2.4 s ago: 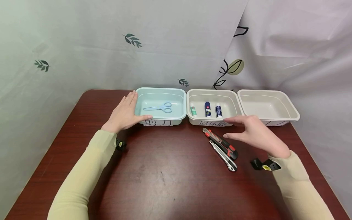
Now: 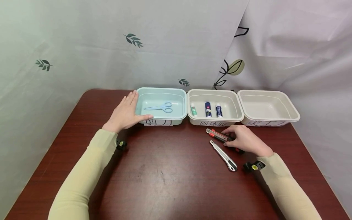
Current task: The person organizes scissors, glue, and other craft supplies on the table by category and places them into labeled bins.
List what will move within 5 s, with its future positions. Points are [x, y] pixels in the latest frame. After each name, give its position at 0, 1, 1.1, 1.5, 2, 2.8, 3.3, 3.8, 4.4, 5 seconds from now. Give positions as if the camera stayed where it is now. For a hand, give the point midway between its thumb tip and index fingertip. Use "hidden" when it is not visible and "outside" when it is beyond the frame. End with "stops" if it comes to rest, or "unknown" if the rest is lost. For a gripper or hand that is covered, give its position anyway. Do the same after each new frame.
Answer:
red and black utility knife: [225, 140] [228, 137] [229, 136] [233, 132] [241, 122] [250, 113] [257, 108] [263, 103] [266, 101] [267, 103]
right hand: [223, 140] [227, 139] [228, 138] [232, 134] [240, 124] [250, 115] [257, 107] [262, 103] [265, 99] [264, 102]

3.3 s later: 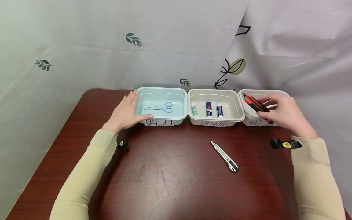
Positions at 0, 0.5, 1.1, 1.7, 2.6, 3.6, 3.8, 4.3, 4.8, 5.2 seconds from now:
red and black utility knife: [259, 108] [264, 103] [268, 101] [268, 103] [262, 111] stops
right hand: [258, 107] [263, 102] [266, 98] [265, 101] [262, 108] [266, 97] [266, 96] [266, 93] [262, 94] [257, 97]

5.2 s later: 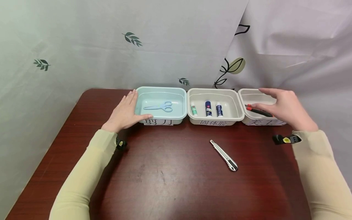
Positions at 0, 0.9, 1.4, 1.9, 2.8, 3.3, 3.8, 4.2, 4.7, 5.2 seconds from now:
right hand: [257, 97] [245, 107] [231, 120] [222, 131] [215, 149] [215, 152] [217, 151] [217, 151] [218, 152] [219, 148]

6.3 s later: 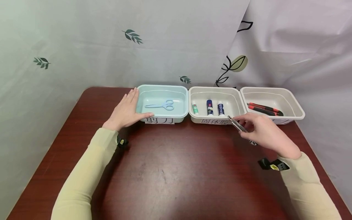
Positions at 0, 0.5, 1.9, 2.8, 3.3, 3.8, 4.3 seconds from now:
white and black utility knife: [243, 130] [253, 120] [272, 92] [272, 95] [264, 101] stops
right hand: [236, 127] [247, 116] [268, 87] [268, 92] [266, 95] [265, 91] unknown

